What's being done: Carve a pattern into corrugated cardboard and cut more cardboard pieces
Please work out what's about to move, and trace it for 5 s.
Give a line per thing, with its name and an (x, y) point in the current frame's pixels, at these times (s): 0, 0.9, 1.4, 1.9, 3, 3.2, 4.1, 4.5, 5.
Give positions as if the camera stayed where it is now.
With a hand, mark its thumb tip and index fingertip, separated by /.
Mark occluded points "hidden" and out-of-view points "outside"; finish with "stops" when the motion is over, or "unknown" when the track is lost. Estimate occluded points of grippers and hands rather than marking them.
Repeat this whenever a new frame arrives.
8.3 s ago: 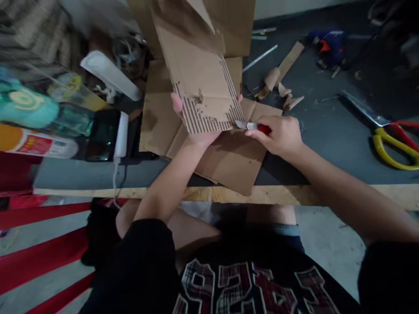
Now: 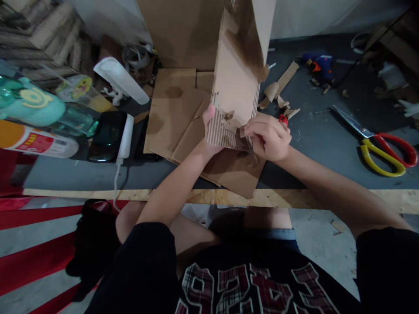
corrugated cardboard panel: (236, 80) (209, 72) (214, 72) (219, 72) (225, 69) (226, 68) (229, 74) (224, 69) (214, 69)
red utility knife: (283, 121) (268, 134) (255, 131) (248, 136) (254, 133) (255, 132) (272, 116) (253, 135) (254, 135)
left hand: (207, 101)/(239, 99) (183, 92)/(212, 78) unknown
right hand: (250, 132)/(238, 131) (266, 137)/(260, 131) (251, 135)/(247, 121) (246, 139)/(244, 126) (250, 136)/(250, 125) (250, 135)/(249, 125) (263, 123)/(264, 107) (250, 138)/(247, 126) (249, 139)/(247, 127)

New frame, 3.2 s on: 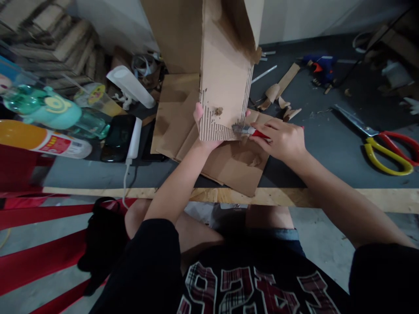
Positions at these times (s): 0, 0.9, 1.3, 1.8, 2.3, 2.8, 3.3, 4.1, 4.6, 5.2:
corrugated cardboard panel: (227, 72) (230, 77) (225, 73) (216, 73) (218, 71) (218, 70) (221, 77) (229, 81) stops
red utility knife: (256, 133) (273, 116) (255, 135) (256, 135) (255, 135) (254, 133) (255, 135) stops
left hand: (197, 97)/(213, 92) (193, 97)/(220, 90) (191, 96)/(228, 88) (192, 98)/(216, 82) (189, 99)/(220, 85) (192, 98)/(220, 76) (192, 97)/(219, 81) (202, 100)/(231, 90) (196, 94)/(234, 82) (197, 95)/(233, 82)
right hand: (251, 135)/(251, 125) (263, 123)/(265, 108) (251, 137)/(248, 126) (250, 139)/(249, 128) (250, 139)/(248, 129) (249, 136)/(249, 125) (250, 138)/(248, 128) stops

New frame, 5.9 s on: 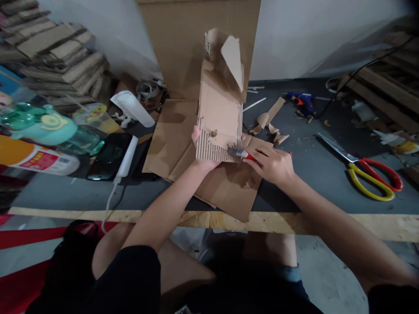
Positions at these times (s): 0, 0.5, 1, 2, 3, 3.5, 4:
corrugated cardboard panel: (221, 108) (221, 110) (217, 110) (233, 118) (236, 119) (220, 116) (211, 114)
red utility knife: (249, 157) (248, 158) (258, 143) (273, 151) (273, 151) (266, 146) (262, 146)
left hand: (195, 121)/(226, 111) (194, 122)/(222, 115) (190, 122)/(222, 115) (210, 130)/(234, 131) (201, 133)/(233, 127) (191, 123)/(230, 113) (184, 126)/(226, 111)
right hand: (245, 159)/(244, 149) (244, 159)/(242, 149) (255, 148)/(255, 139) (242, 159)/(235, 158) (274, 138)/(265, 135) (262, 150)/(269, 143) (255, 147)/(252, 138)

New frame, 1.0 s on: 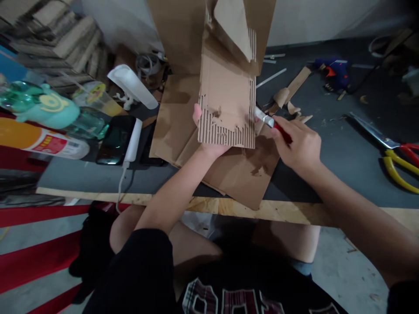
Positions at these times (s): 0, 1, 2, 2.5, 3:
corrugated cardboard panel: (228, 84) (247, 95) (251, 95) (232, 92) (221, 89)
red utility knife: (276, 126) (294, 135) (294, 135) (282, 130) (280, 129)
left hand: (197, 100)/(233, 91) (220, 110)/(246, 111) (209, 113)/(246, 106) (198, 100)/(243, 88) (190, 105)/(239, 85)
right hand: (271, 132)/(270, 120) (256, 143)/(247, 143) (298, 118)/(285, 115) (278, 134)/(287, 126) (273, 130)/(268, 119)

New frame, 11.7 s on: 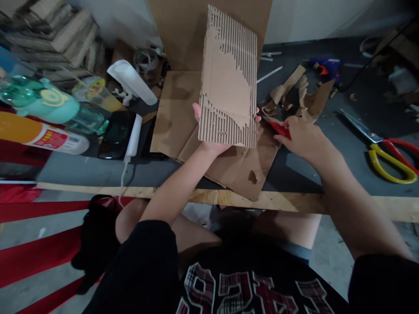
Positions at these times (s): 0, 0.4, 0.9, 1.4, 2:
corrugated cardboard panel: (229, 80) (228, 86) (264, 83) (235, 74) (231, 70)
red utility knife: (278, 128) (295, 110) (282, 141) (273, 127) (268, 134)
left hand: (232, 97)/(251, 103) (223, 92)/(252, 100) (227, 117)/(229, 117) (226, 104)/(220, 99) (224, 104)/(216, 99)
right hand: (272, 139)/(279, 128) (293, 121)/(290, 104) (266, 143)/(260, 136) (267, 129)/(266, 118) (264, 134)/(261, 126)

